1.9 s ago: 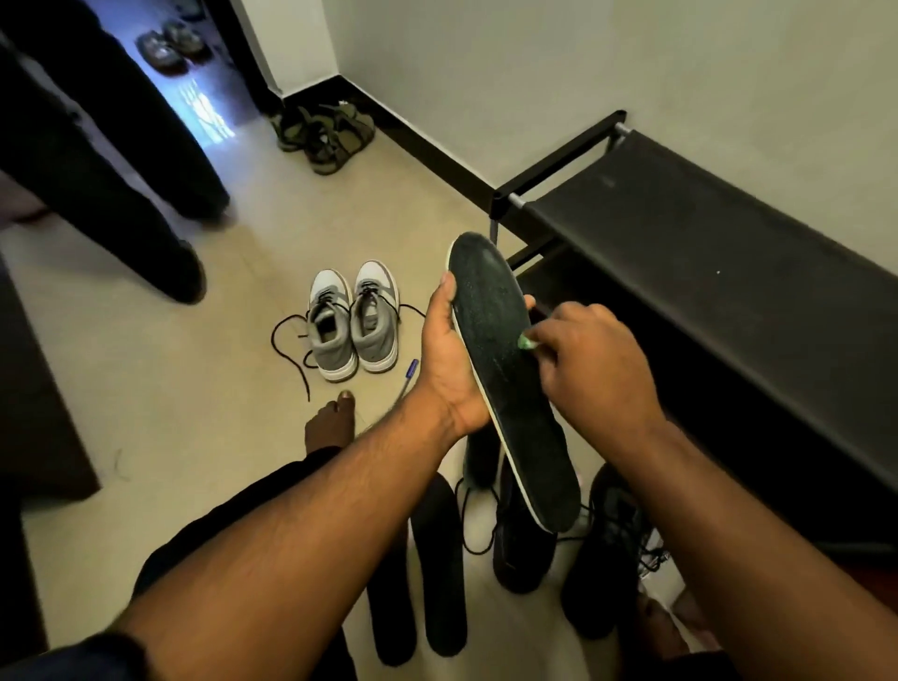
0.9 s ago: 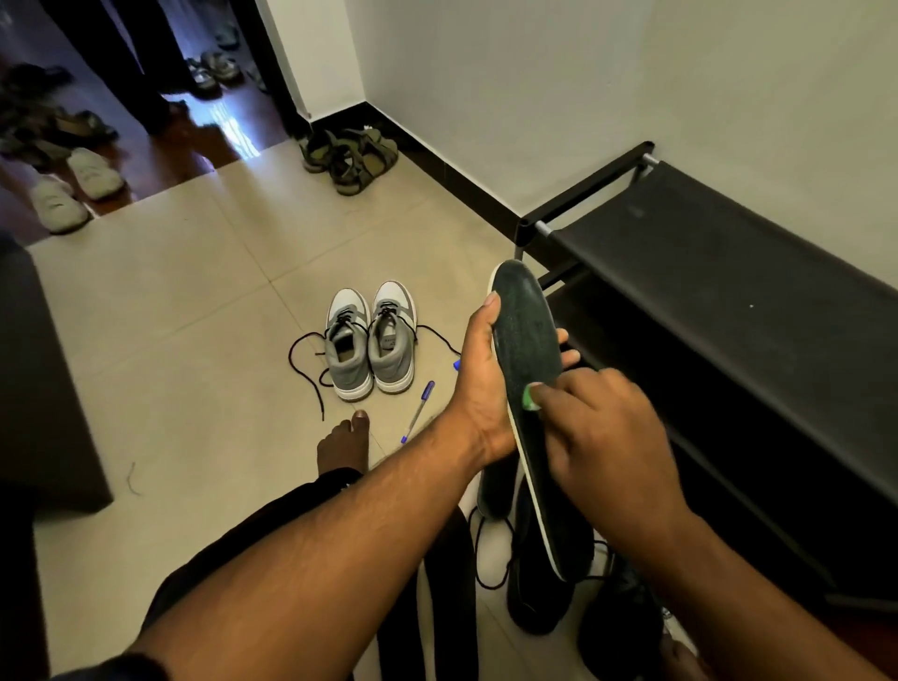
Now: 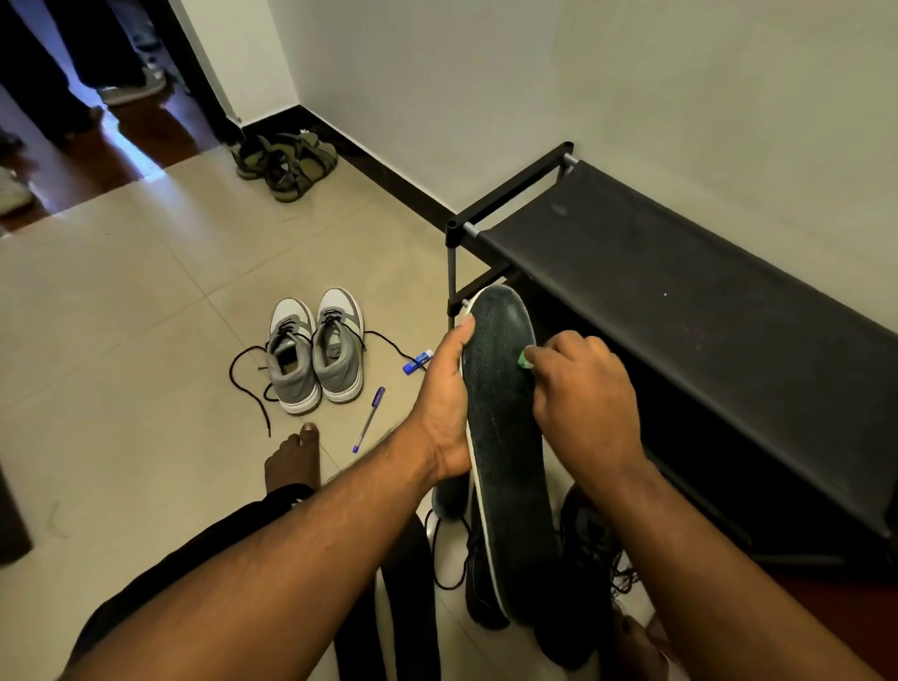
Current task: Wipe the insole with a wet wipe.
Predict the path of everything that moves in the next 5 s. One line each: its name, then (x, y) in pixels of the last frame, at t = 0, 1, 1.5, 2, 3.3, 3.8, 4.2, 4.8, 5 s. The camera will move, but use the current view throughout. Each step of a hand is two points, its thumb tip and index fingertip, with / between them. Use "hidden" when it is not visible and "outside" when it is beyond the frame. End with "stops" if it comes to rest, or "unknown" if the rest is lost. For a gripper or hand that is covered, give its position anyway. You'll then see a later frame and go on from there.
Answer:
dark insole with pale edge: (508, 449) (459, 489) (453, 486) (473, 498) (483, 485) (491, 486) (479, 484) (392, 448) (393, 432)
small green-white wet wipe: (526, 359) (534, 361) (483, 386) (519, 354) (533, 366) (534, 357) (512, 365) (435, 476) (444, 456)
left hand: (477, 320)/(544, 352) (485, 339)/(546, 381) (476, 334)/(541, 398) (502, 347)/(557, 404) (481, 337)/(550, 377) (486, 345)/(553, 388) (467, 335)/(539, 378) (387, 383)/(392, 387) (392, 379)/(395, 383)
right hand: (541, 375)/(532, 361) (546, 370)/(536, 356) (497, 390)/(484, 375) (535, 362)/(521, 345) (545, 372)/(531, 356) (538, 362)/(529, 348) (516, 369)/(506, 358) (439, 474)/(426, 468) (442, 454)/(438, 451)

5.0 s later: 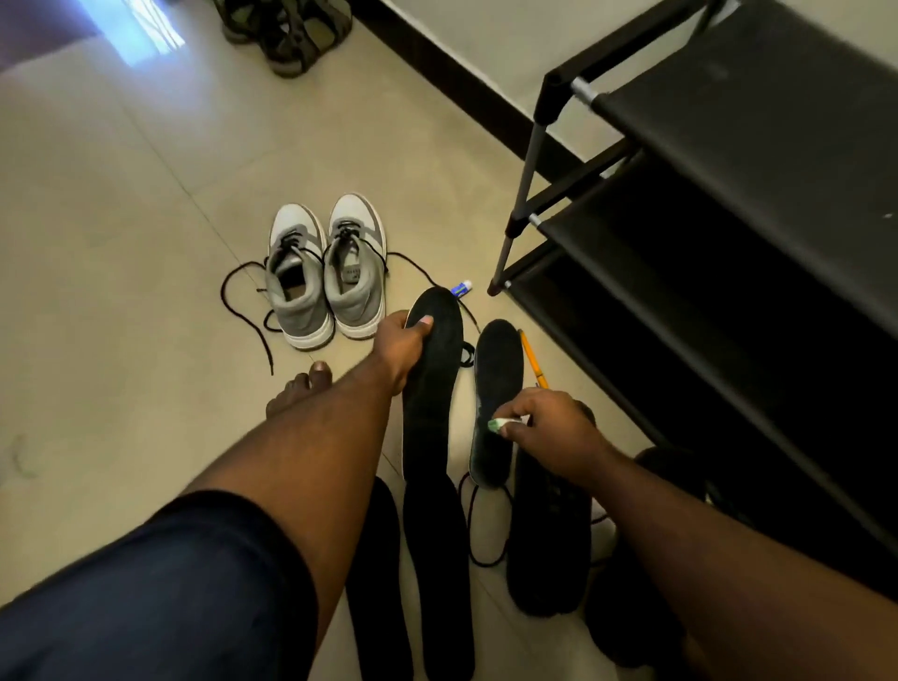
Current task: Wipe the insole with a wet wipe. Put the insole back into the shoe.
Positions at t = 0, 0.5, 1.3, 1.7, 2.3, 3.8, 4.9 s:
dark insole with pale edge: (429, 385) (435, 378) (441, 363) stops
black insole: (377, 590) (377, 590) (377, 590) (377, 590) (377, 590) (377, 590) (384, 551)
black insole: (439, 579) (439, 579) (439, 579) (439, 579) (439, 579) (439, 579) (448, 557)
small green-white wet wipe: (501, 424) (486, 400) hidden hidden outside hidden hidden
left hand: (430, 318)/(432, 323) (429, 324)/(402, 314) outside unknown
right hand: (499, 422)/(492, 416) (487, 398)/(478, 393) unknown

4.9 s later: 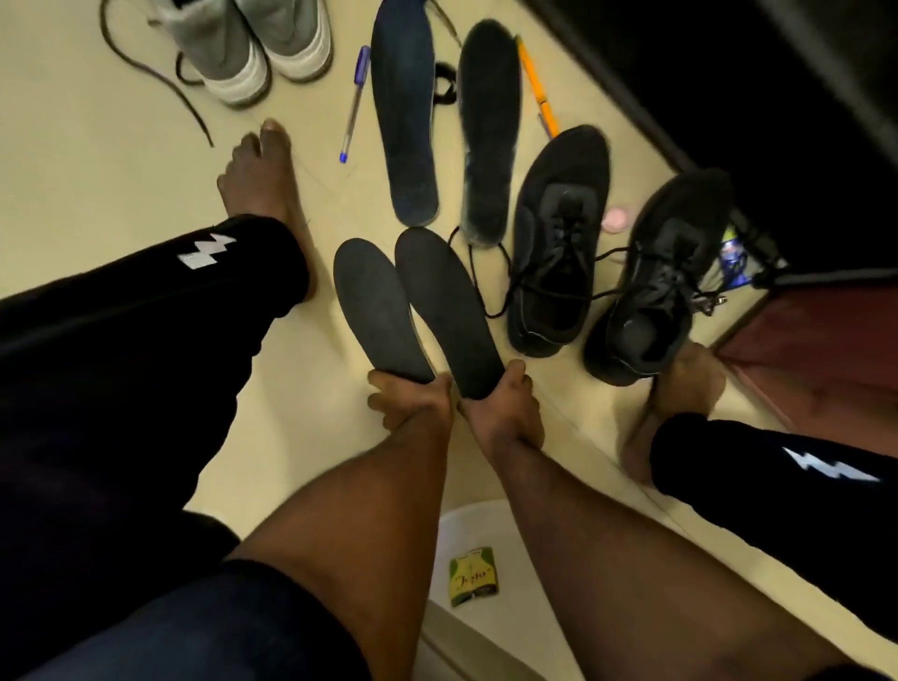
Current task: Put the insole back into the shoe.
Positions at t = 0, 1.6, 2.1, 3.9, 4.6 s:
dark insole with pale edge: (406, 110) (406, 110) (406, 110) (493, 32) outside
dark insole with worn pale edge: (490, 131) (490, 131) (490, 131) (653, 40) outside
black insole: (380, 312) outside outside outside outside
black insole: (449, 312) outside outside outside outside
left hand: (448, 375)/(390, 375) outside outside (466, 140)/(471, 146) outside
right hand: (462, 398)/(507, 368) outside outside (601, 153)/(602, 153) outside

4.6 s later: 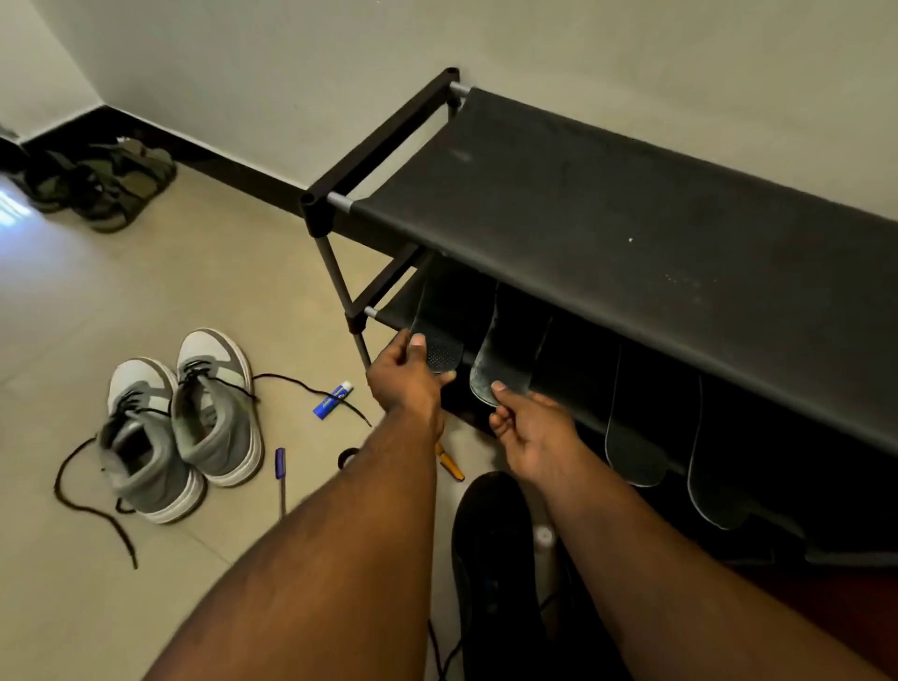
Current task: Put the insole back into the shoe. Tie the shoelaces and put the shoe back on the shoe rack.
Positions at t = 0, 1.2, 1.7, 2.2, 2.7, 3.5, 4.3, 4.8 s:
dark insole with worn pale edge: (512, 344) (505, 366) stops
black lace-up sneaker: hidden (610, 613) (600, 657) (590, 655) (574, 652) (570, 643) stops
black lace-up sneaker: (497, 579) (478, 560) (427, 584) (424, 599) stops
left hand: (418, 340)/(410, 334) (579, 654)/(547, 564) outside/(481, 585) (536, 658)/(527, 671) (533, 621)/(542, 607) (523, 621)/(543, 628) (534, 634)/(547, 643) (545, 646)/(549, 654)
right hand: (486, 388)/(503, 389) (623, 675)/(630, 604) (620, 672)/(618, 635) outside/(611, 669) (613, 674)/(598, 651) (576, 629)/(566, 612) (581, 647)/(567, 629) (576, 652)/(569, 648)

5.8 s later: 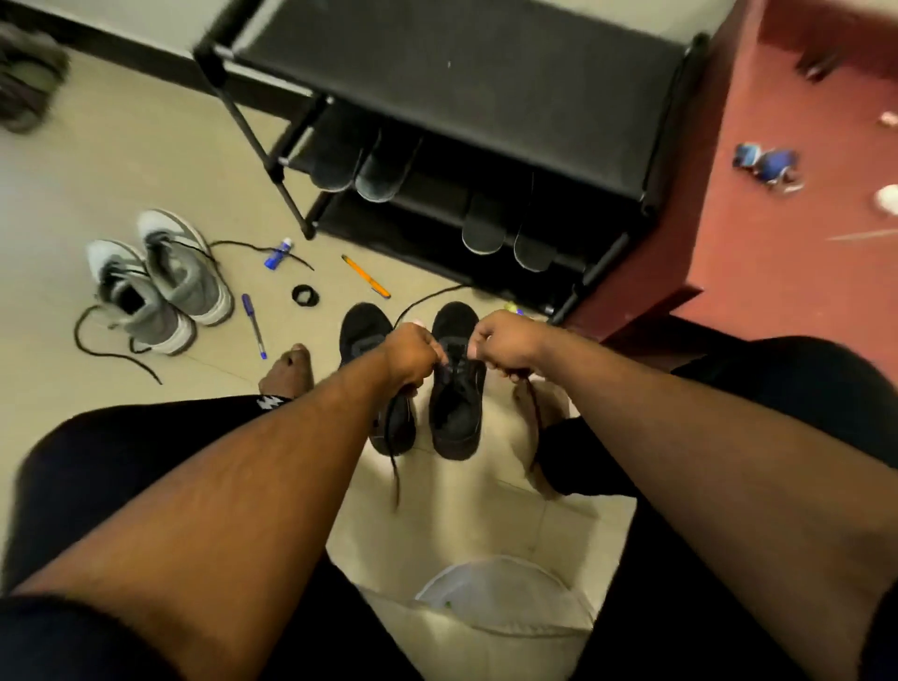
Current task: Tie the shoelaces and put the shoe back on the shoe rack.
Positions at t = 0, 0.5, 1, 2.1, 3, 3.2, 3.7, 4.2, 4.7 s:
black lace-up sneaker: (456, 381) (463, 410) (453, 349) (457, 358) stops
left hand: (428, 361)/(445, 370) (424, 230)/(451, 206) (441, 173)/(441, 202) (423, 264)/(421, 255) (406, 342)/(406, 342) (403, 345)/(404, 332) (426, 370)/(424, 367) (435, 382)/(430, 382) (427, 373)/(426, 384)
right hand: (478, 349)/(473, 357) (484, 221)/(463, 205) (468, 152)/(465, 128) (507, 255)/(518, 256) (494, 354)/(490, 352) (500, 363)/(499, 359) (521, 380)/(513, 378) (504, 385)/(495, 384) (483, 355)/(481, 355)

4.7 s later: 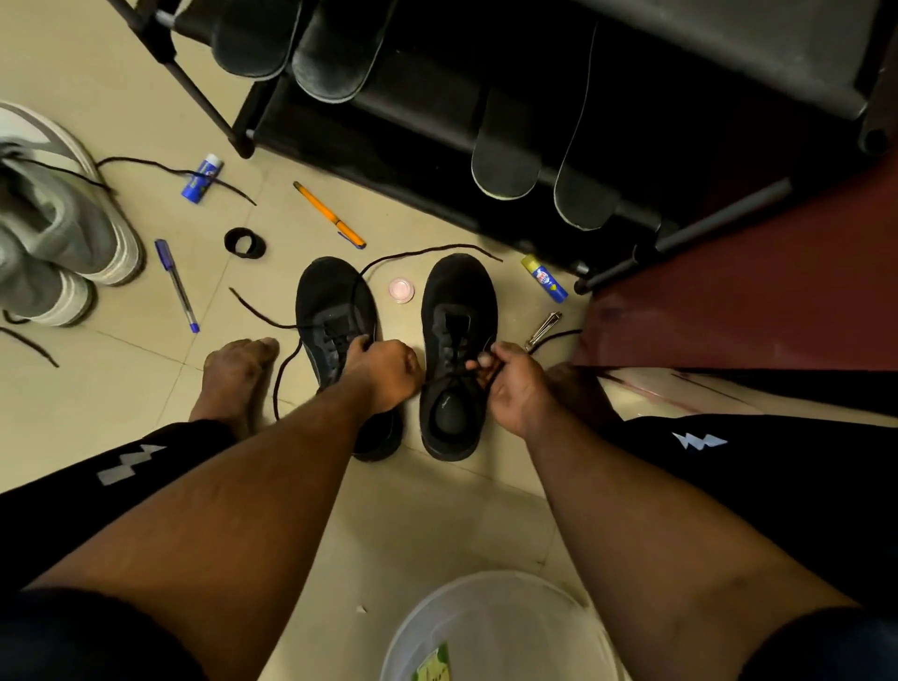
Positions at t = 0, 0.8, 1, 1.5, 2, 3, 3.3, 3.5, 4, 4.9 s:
black lace-up sneaker: (456, 357) (466, 371) (463, 370) (462, 371) (464, 371) (466, 371) (463, 372) (462, 371) (463, 369) (487, 344)
left hand: (417, 371)/(416, 383) (438, 358)/(462, 349) (436, 363)/(435, 347) (460, 360)/(457, 355) (448, 333)/(431, 341) (411, 386)/(396, 383) (390, 376)/(374, 384) (418, 381)/(394, 343) (462, 433)/(456, 368) (343, 385)/(337, 375)
right hand: (493, 344)/(491, 348) (474, 345)/(462, 335) (466, 358)/(463, 343) (464, 366)/(472, 363) (475, 377)/(467, 379) (525, 368)/(542, 367) (527, 356)/(539, 367) (507, 380)/(530, 383) (488, 417)/(494, 389) (372, 376)/(350, 358)

